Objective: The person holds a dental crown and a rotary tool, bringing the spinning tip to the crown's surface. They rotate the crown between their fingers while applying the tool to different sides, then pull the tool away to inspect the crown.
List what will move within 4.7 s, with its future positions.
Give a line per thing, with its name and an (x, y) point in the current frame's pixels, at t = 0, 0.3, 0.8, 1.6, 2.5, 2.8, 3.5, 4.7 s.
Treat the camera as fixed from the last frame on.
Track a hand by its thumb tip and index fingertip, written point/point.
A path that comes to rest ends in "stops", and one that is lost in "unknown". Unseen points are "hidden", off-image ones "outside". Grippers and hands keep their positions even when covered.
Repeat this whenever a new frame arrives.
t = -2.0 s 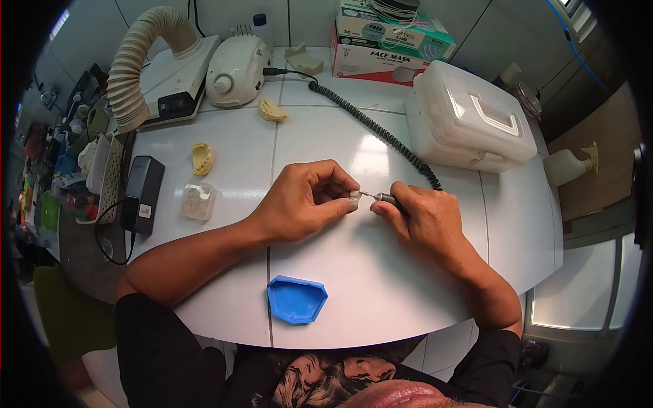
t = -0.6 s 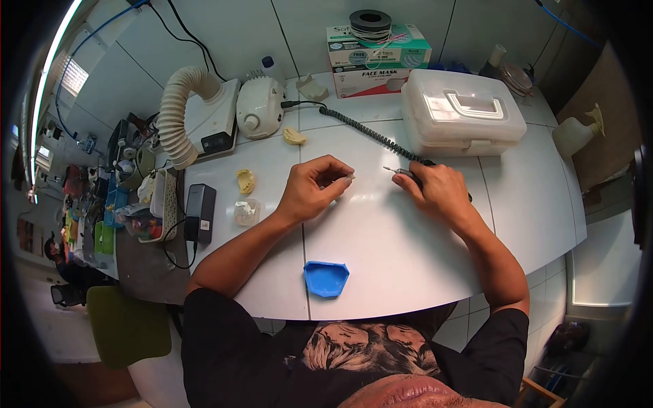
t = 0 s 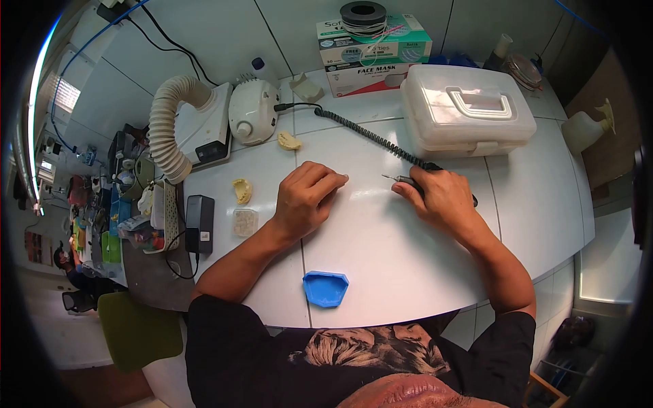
small white dental crown: (343, 180) (340, 177) (343, 183) (348, 188) (350, 193) stops
rotary tool handpiece with coiled cord: (411, 183) (413, 183) (398, 172) (396, 184) (395, 185) (396, 184) (396, 186) hidden
left hand: (336, 187)/(343, 183) (339, 182)/(343, 174) (347, 193)/(344, 179) (349, 199)/(351, 183) (353, 205)/(352, 190) stops
right hand: (395, 188)/(419, 190) (395, 188)/(419, 190) (379, 178)/(407, 180) (379, 192)/(407, 187) stops

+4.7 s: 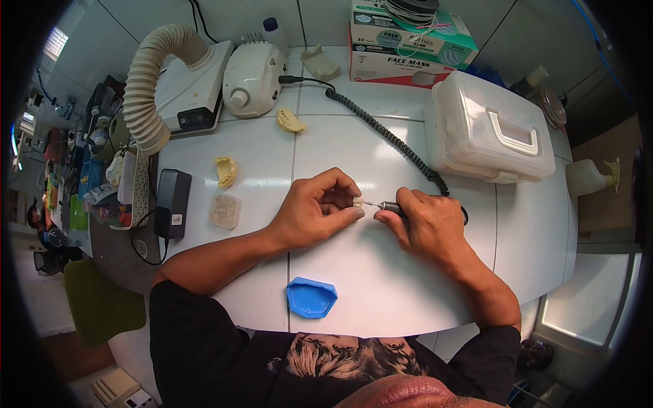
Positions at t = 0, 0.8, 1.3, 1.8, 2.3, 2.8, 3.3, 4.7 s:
left hand: (359, 215)/(355, 196) (358, 216)/(354, 198) (359, 209)/(356, 193) (357, 211)/(362, 193) (357, 218)/(366, 202) stops

